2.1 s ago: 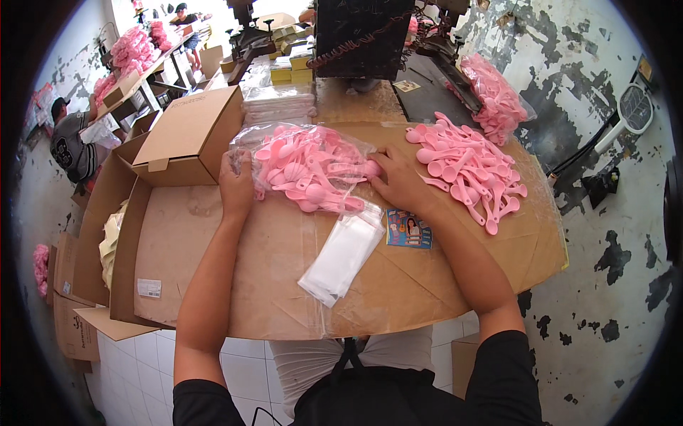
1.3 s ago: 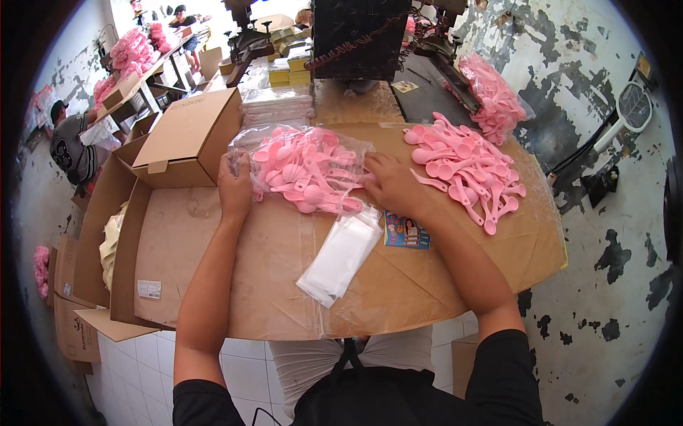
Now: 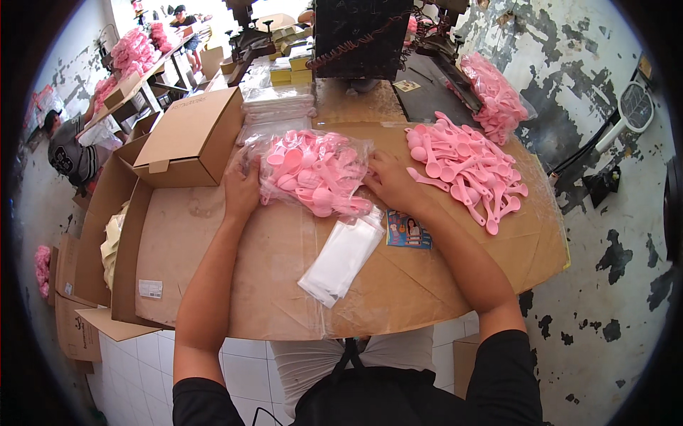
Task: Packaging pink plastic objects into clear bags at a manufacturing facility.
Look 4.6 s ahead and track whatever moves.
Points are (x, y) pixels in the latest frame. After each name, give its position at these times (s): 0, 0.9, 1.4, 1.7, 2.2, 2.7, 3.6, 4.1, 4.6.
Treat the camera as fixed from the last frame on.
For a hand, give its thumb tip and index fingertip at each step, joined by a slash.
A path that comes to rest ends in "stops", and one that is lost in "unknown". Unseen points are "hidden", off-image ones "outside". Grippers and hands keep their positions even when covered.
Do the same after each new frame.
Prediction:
pink plastic spoon: hidden hidden (365, 174) (390, 155) hidden hidden hidden hidden hidden
right hand: (363, 178)/(365, 169) (405, 161)/(402, 156) (384, 182)/(374, 166) (414, 160)/(409, 149) (373, 189)/(368, 173) (366, 192)/(359, 179) (377, 182)/(373, 169) (371, 193)/(360, 176) (365, 197)/(355, 183)

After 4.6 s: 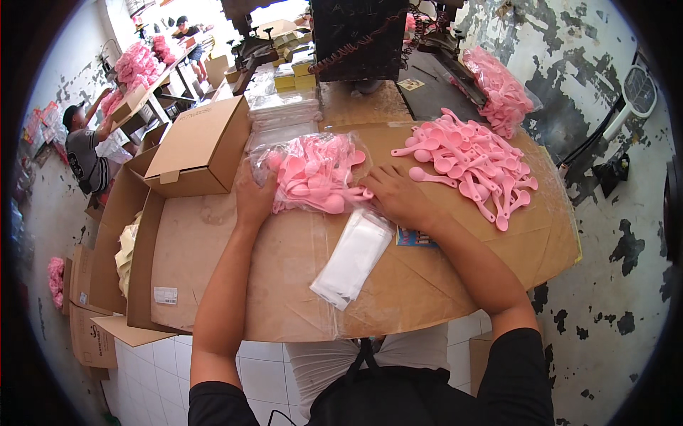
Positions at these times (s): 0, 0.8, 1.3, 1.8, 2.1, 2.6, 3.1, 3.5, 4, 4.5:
large clear plastic bag: (309, 170) (308, 173) (309, 173) (303, 167) (299, 168) (305, 172) (294, 172) stops
small bunch of pink spoons: hidden hidden (361, 194) (371, 182) (452, 110) hidden hidden hidden hidden hidden
small bunch of pink spoons: hidden hidden hidden hidden hidden hidden (365, 146) (454, 121) hidden hidden
small bunch of pink spoons: hidden hidden hidden hidden hidden hidden hidden hidden (353, 164) (433, 119)
left hand: (275, 168)/(258, 158) (273, 166)/(258, 160) (272, 163)/(266, 154) (275, 166)/(271, 167) (274, 166)/(271, 163) (294, 197)/(276, 167) (276, 176)/(275, 167) stops
right hand: (372, 198)/(362, 185) (369, 191)/(355, 171) (375, 192)/(366, 184) (393, 186)/(389, 176) (463, 128)/(462, 118) (372, 158)/(365, 131) (379, 145)/(370, 135) (457, 121)/(452, 110) (368, 171)/(351, 163) (443, 137)/(438, 126)

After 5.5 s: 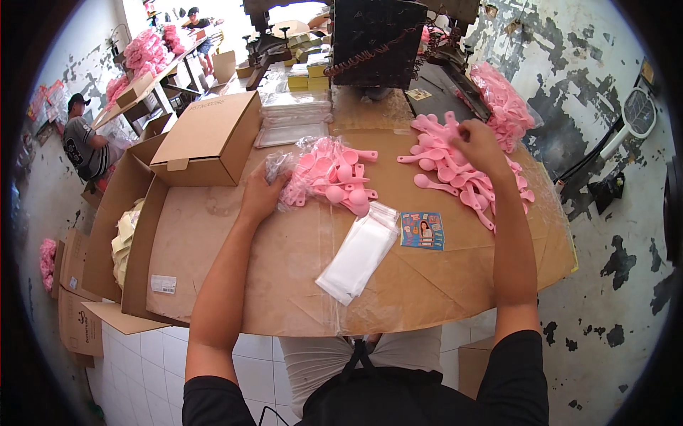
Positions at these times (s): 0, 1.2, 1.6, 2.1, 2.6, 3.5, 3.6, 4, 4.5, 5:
small bunch of pink spoons: hidden hidden (346, 187) (450, 120) hidden hidden hidden hidden hidden hidden
small bunch of pink spoons: hidden hidden hidden (354, 195) (354, 195) (354, 198) (355, 192) (435, 136) hidden hidden
pink plastic spoon: hidden hidden hidden (361, 206) (361, 206) (361, 206) (361, 206) (361, 206) (357, 191) hidden
right hand: (450, 144)/(456, 137) (379, 180)/(366, 165) (372, 192)/(352, 178) (464, 132)/(462, 118) (356, 180)/(364, 169) (363, 203)/(354, 185) (363, 201)/(357, 188) (425, 149)/(428, 140) (358, 195)/(370, 190) (362, 173)/(356, 158)

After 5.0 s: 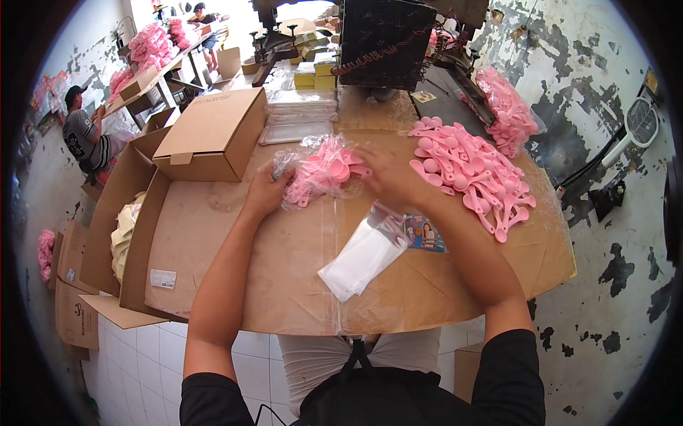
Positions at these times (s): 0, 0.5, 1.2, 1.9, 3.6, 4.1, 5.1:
right hand: (367, 172)/(362, 157) (394, 161)/(385, 154) (408, 169)/(390, 150) (445, 137)/(441, 128) (355, 169)/(354, 168) (386, 170)/(379, 152) (406, 155)/(403, 138)

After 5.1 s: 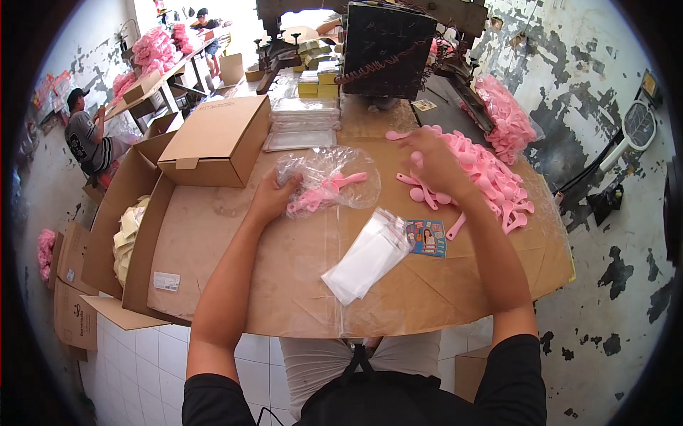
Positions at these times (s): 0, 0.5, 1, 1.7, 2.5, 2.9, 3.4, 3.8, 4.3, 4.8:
large clear plastic bag: (328, 180) (329, 181) (324, 183) (330, 176) (395, 348) (439, 351) (479, 339) (506, 335) (562, 245) (568, 238)
small bunch of pink spoons: (341, 183) (363, 175) hidden hidden hidden hidden hidden hidden hidden hidden
left hand: (301, 175)/(300, 171) (302, 175)/(299, 174) (302, 175)/(300, 174) (298, 168)/(295, 165) (372, 374)/(371, 353) (372, 373)/(403, 359) (373, 363)/(381, 358) (359, 376)/(367, 366) (252, 229)/(253, 215) (262, 227)/(264, 209)
right hand: (409, 163)/(407, 147) (392, 160)/(387, 153) (359, 195)/(351, 186) (469, 167)/(476, 139) (408, 376)/(413, 354) (477, 364)/(481, 341) (521, 338)/(521, 333) (549, 329)/(546, 329) (573, 246)/(570, 242) (573, 243)/(573, 242)

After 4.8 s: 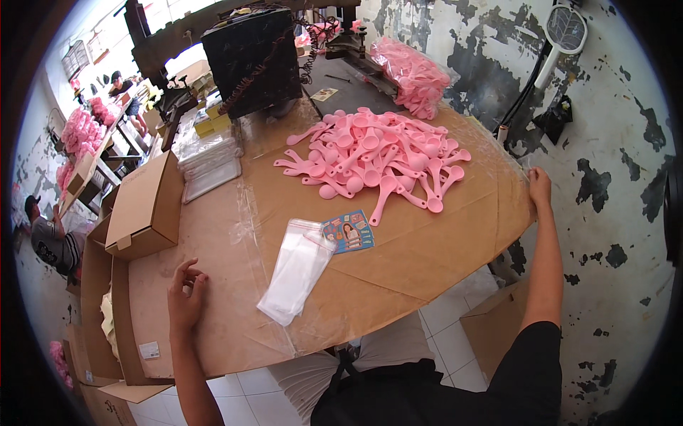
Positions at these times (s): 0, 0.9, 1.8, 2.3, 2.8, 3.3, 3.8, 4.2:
blue printed card: (348, 232) (348, 232) (348, 232) (348, 232) (336, 216) (325, 216) (312, 262) (322, 256)
left hand: (201, 278)/(196, 260) (200, 278)/(194, 261) (204, 280)/(201, 270) (290, 254)/(278, 245) (288, 252)/(279, 250) (284, 247)/(280, 238) (288, 250)/(283, 240) (277, 245)/(275, 242)
right hand: (531, 172)/(530, 170) (544, 199)/(538, 197) (536, 236)/(535, 233) (348, 227)/(342, 212) (336, 205)/(333, 197) (333, 203)/(328, 192) (323, 247)/(314, 244) (328, 245)/(320, 243)

